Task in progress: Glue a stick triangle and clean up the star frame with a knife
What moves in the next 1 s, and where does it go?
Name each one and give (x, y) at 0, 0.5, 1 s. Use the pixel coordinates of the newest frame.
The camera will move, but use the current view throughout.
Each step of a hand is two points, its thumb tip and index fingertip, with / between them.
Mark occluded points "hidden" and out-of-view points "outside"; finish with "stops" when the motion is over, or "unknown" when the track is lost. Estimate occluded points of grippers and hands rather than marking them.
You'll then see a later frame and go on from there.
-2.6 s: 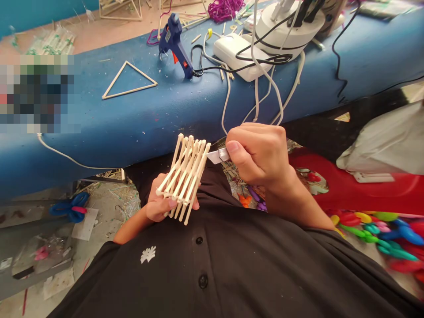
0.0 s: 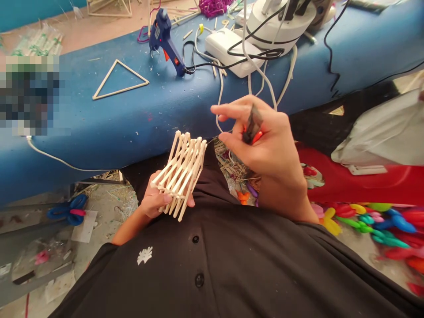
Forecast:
red utility knife: (252, 128) (270, 118) (237, 141)
left hand: (174, 200)/(189, 186) (175, 202)/(193, 186) (174, 198)/(187, 202)
right hand: (221, 133)/(209, 113) (222, 123)/(221, 131) (233, 114)/(239, 147)

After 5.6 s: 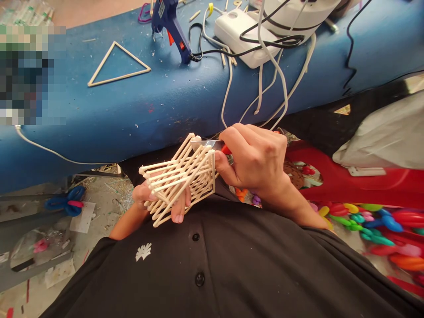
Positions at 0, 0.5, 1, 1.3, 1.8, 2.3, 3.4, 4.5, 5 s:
wooden stick star frame: hidden (182, 175) (188, 177) (190, 174) (192, 170) (197, 169) (213, 159) (193, 163) (187, 165)
red utility knife: (221, 147) (225, 142) (244, 105) (240, 139) (268, 116) (321, 128) (257, 151) (252, 141) (243, 137)
right hand: (212, 150)/(221, 151) (215, 143)/(225, 144) (243, 112)/(253, 132) (235, 142)/(253, 148) (248, 123)/(258, 134) (295, 139)/(315, 151) (245, 157)/(260, 170) (237, 148)/(250, 151) (224, 140)/(245, 147)

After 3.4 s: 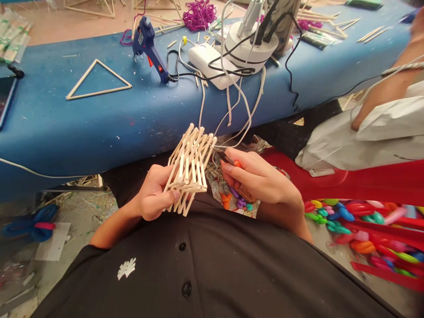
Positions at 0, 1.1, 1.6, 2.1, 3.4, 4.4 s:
wooden stick star frame: (189, 168) (170, 172) (165, 174) (162, 176) (162, 170) (147, 167)
red utility knife: (227, 159) (220, 151) (213, 147) (234, 98) (267, 102) (209, 137)
left hand: (185, 196)/(191, 198) (157, 195)/(169, 205) (146, 194)/(159, 205) (144, 198)/(156, 209) (163, 206)/(157, 207) unknown
right hand: (218, 165)/(231, 175) (208, 157)/(220, 160) (196, 151)/(216, 156) (218, 106)/(234, 125) (224, 110)/(230, 109) (160, 169)/(168, 150)

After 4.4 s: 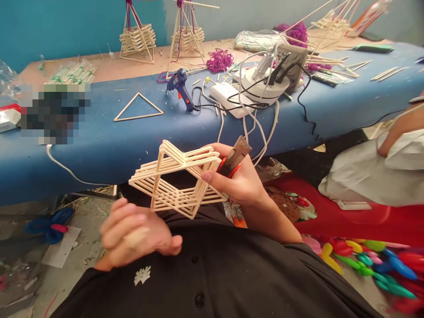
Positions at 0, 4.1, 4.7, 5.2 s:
wooden stick star frame: (178, 179) hidden (157, 170) (150, 149)
red utility knife: (232, 159) (225, 167) (213, 150) (190, 123)
right hand: (190, 182)/(194, 166) (208, 168)/(222, 170) (197, 152)/(214, 154) (180, 124)/(190, 127)

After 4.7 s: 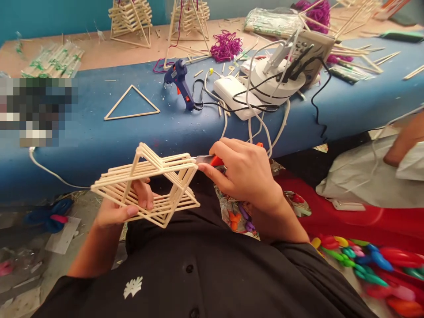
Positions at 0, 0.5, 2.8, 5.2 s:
wooden stick star frame: (150, 185) (144, 157) (151, 180) (157, 192)
red utility knife: (213, 161) (189, 129) (187, 145) (207, 137)
left hand: (136, 211)/(149, 188) (134, 177)/(136, 178) (138, 198)/(144, 203) (152, 209)/(147, 215)
right hand: (195, 163)/(214, 163) (178, 131)/(188, 132) (180, 146)/(196, 149) (180, 152)/(180, 152)

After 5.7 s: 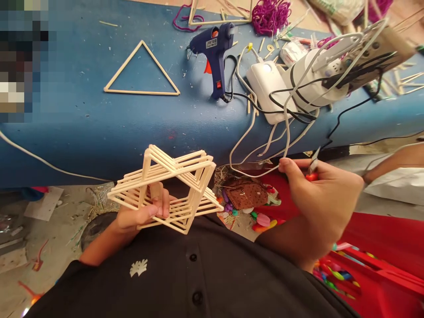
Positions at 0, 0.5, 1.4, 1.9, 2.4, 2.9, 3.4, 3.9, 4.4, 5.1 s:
wooden stick star frame: (168, 188) (169, 191) (160, 191) (168, 190) (170, 186) (191, 198) (180, 192) (177, 203) stops
red utility knife: (313, 170) (244, 184) (286, 135) (261, 166) (319, 170) (249, 187) (240, 179) (231, 174) (226, 178) (230, 182)
left hand: (157, 211)/(154, 209) (162, 215)/(156, 211) (151, 214)/(147, 214) (163, 210)/(153, 209) (166, 205)/(157, 200) (178, 211)/(169, 198) (171, 222)/(175, 203) (169, 231)/(161, 228) (171, 231)/(161, 227) (168, 232)/(158, 231)
right hand: (274, 158)/(284, 166) (225, 184)/(238, 189) (250, 134)/(269, 159) (210, 161)/(213, 166) (292, 169)/(291, 171) (217, 192)/(216, 153) (221, 177)/(201, 160) (232, 162)/(240, 187) (228, 166)/(241, 189) (234, 166)/(243, 190)

